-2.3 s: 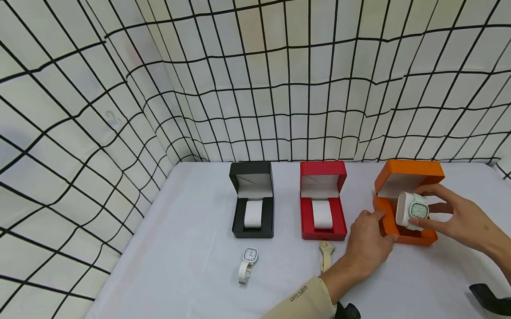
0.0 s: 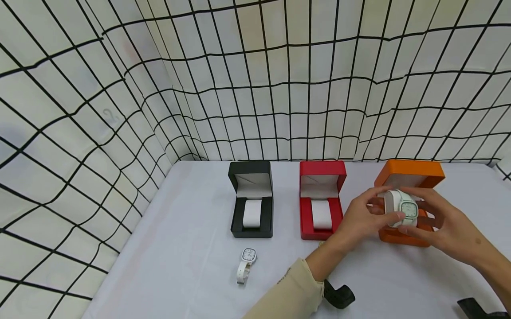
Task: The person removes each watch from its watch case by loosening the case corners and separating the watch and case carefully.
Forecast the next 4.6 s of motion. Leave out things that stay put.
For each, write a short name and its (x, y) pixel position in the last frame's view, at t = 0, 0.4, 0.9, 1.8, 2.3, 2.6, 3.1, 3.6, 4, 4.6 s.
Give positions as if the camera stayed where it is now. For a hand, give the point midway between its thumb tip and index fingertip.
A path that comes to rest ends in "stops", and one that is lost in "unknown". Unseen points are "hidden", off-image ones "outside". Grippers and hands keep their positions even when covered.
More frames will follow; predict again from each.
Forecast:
white watch cushion: (396, 208) (394, 208) (392, 209) (389, 209) stops

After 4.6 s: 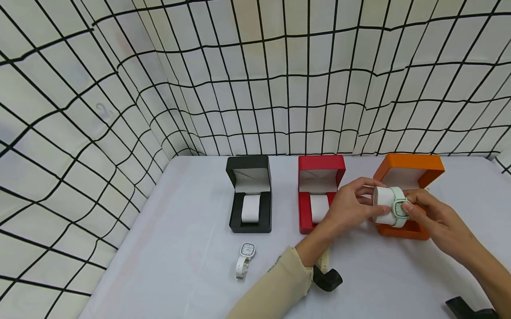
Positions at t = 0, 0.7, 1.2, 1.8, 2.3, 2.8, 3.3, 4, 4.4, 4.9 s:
pale green watch: (400, 207) (400, 200) (396, 199) (402, 204) (413, 208) (411, 216) (408, 227) (407, 243) (411, 255) (407, 260)
right hand: (390, 208) (381, 210) (381, 211) (391, 206) (402, 200) (402, 208) (400, 218) (396, 230) (398, 241) (396, 248)

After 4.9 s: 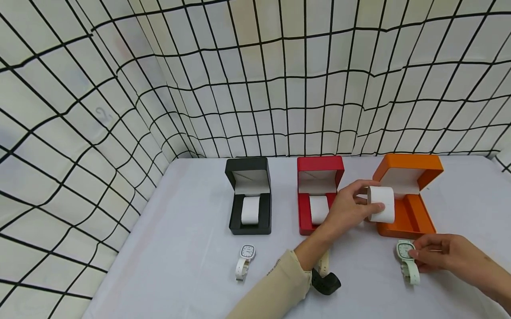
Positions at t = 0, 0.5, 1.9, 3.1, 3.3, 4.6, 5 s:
white watch cushion: (382, 204) (382, 205) (396, 212) (404, 212) stops
left hand: (370, 196) (371, 196) (383, 201) (386, 203) (386, 203) (387, 209) (387, 210)
right hand: (397, 249) (395, 251) (407, 214) (402, 212) (402, 210) (403, 202) (400, 207)

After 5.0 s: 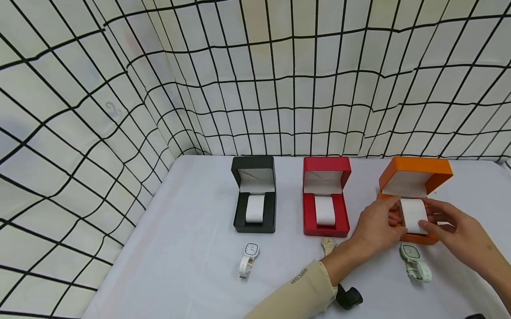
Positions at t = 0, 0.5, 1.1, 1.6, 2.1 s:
left hand: (393, 213) (392, 212) (392, 213) (390, 217) (389, 225)

